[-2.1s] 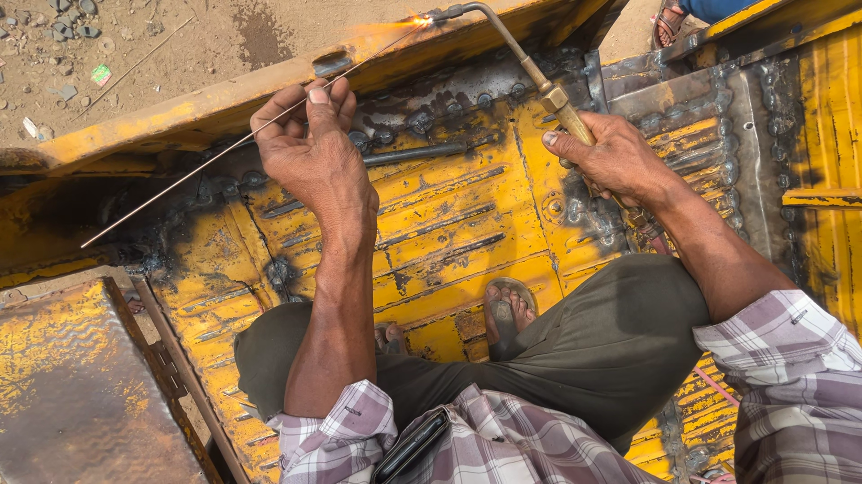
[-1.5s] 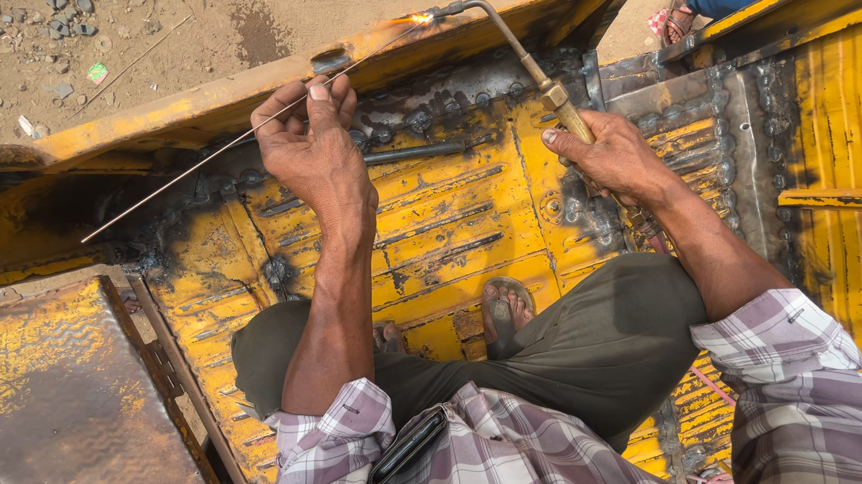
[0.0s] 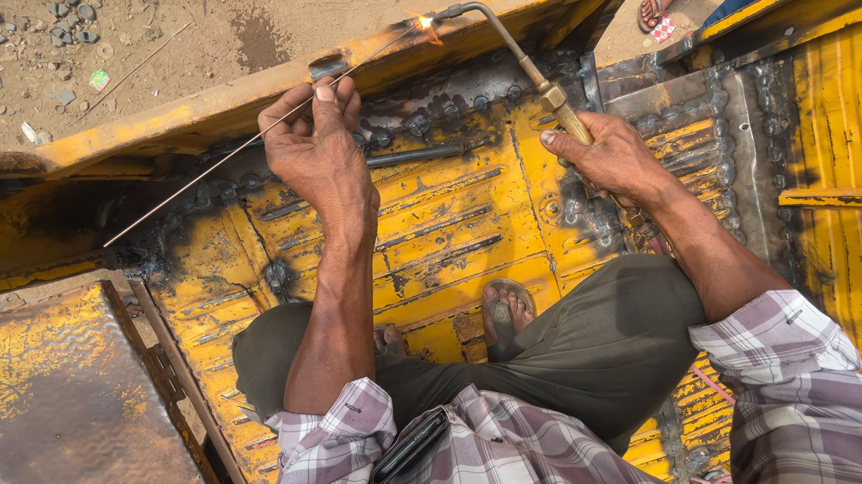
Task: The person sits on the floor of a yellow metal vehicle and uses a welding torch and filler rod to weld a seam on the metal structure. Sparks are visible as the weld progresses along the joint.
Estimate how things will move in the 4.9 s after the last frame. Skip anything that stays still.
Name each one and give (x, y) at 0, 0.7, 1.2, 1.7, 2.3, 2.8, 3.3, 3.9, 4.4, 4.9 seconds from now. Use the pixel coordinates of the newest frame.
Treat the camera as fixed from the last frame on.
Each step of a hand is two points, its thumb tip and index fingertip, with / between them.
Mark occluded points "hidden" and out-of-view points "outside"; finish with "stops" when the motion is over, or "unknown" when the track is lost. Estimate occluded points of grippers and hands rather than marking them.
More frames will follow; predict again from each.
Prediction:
thin metal filler rod: (260, 134) (260, 134) (266, 132) (266, 135) (267, 136) (270, 140) stops
left hand: (321, 88)/(307, 90) (322, 88)/(309, 88) (327, 88)/(315, 87) (327, 90)/(315, 88) (329, 86)/(318, 87) (331, 89)/(321, 90) (335, 91)/(327, 91) stops

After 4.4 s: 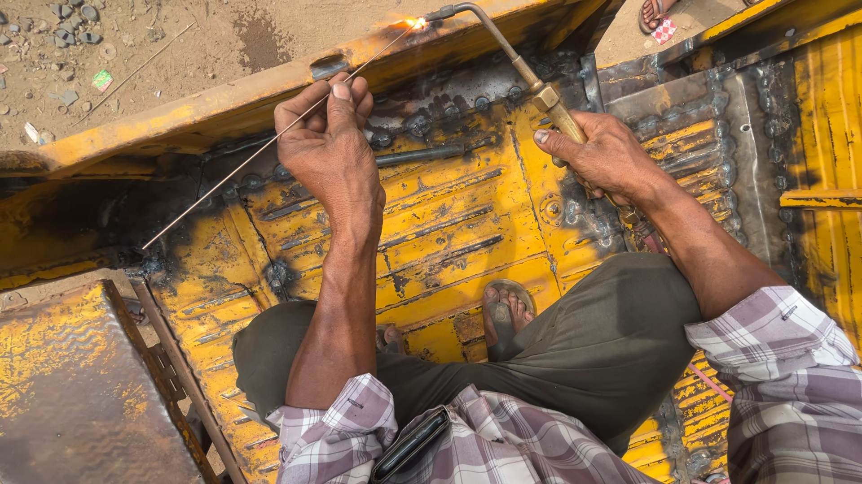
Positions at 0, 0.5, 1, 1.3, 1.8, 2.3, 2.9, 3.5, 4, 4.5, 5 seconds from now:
thin metal filler rod: (277, 137) (278, 137) (279, 134) (282, 132) (286, 136) (288, 132) (294, 132) stops
left hand: (338, 86)/(328, 85) (340, 85)/(333, 84) (342, 83)/(335, 83) (343, 82)/(336, 82) (348, 84)/(340, 85) (352, 79)/(345, 80) (359, 82)/(352, 82) stops

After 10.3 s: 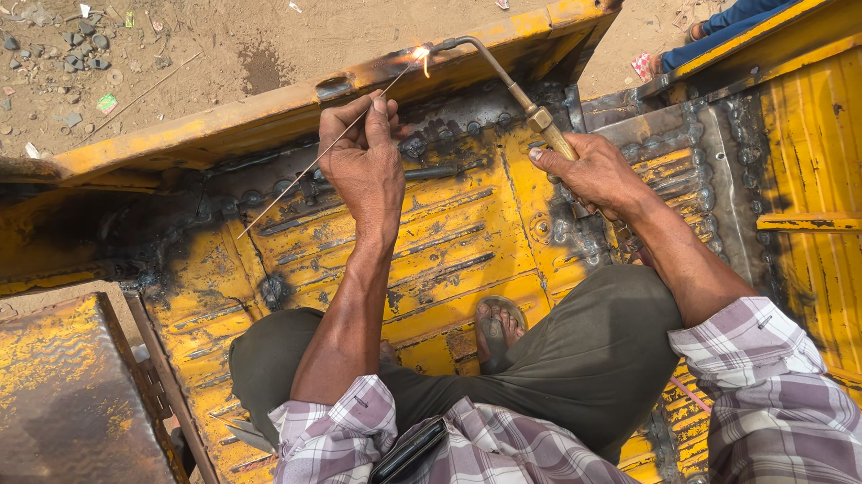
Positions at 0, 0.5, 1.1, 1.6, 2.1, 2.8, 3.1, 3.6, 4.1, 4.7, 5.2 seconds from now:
thin metal filler rod: (325, 151) (326, 151) (326, 153) (320, 143) (301, 117) (303, 120) stops
left hand: (378, 102)/(373, 101) (377, 103)/(373, 103) (379, 105)/(376, 105) (374, 96)/(368, 92) (347, 98)/(338, 86) (347, 102)/(340, 91) (349, 101)/(341, 93) (351, 103)/(344, 95) (351, 103)/(342, 96) (344, 101)/(338, 97) (343, 103)/(338, 99)

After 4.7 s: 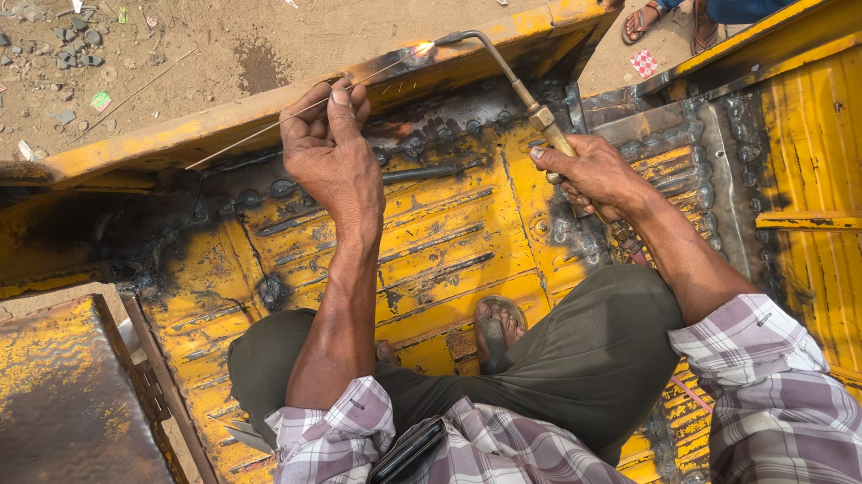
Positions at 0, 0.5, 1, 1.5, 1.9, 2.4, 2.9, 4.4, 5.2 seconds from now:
thin metal filler rod: (296, 114) (298, 116) (299, 117) (302, 118) (306, 119) (306, 121) (305, 120) (312, 121) (315, 124)
left hand: (338, 93)/(331, 88) (337, 94)/(331, 90) (339, 96)/(332, 92) (342, 97)/(335, 93) (344, 99)/(338, 93) (346, 98)/(340, 94) (347, 98)/(340, 92) (351, 98)/(346, 91) (355, 98)/(353, 93)

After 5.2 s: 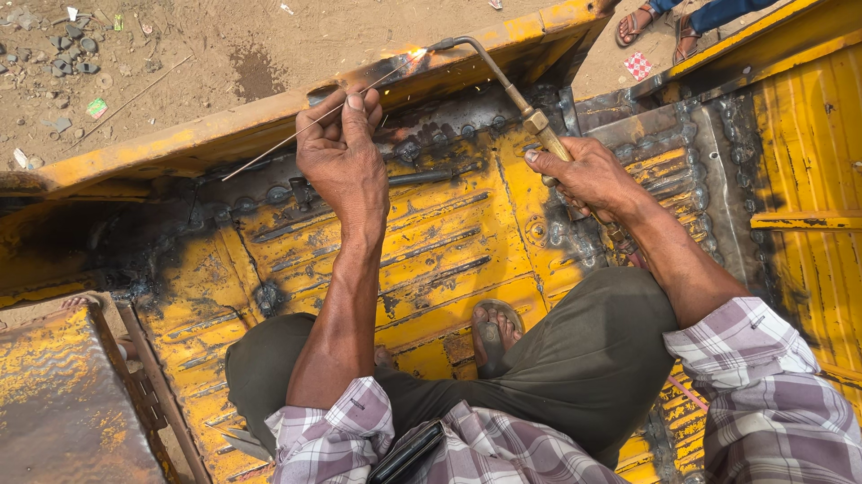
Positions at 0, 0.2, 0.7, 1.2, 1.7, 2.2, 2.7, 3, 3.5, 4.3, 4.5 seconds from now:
thin metal filler rod: (312, 122) (314, 123) (317, 124) (318, 126) (314, 122) (295, 83) (296, 90) (298, 92) (305, 94) stops
left hand: (353, 97)/(351, 93) (354, 97)/(352, 94) (355, 98)/(353, 95) (355, 100)/(354, 96) (356, 96)/(352, 91) (316, 78)/(304, 70) (314, 85)/(305, 78) (317, 87)/(307, 80) (321, 90)/(313, 83) stops

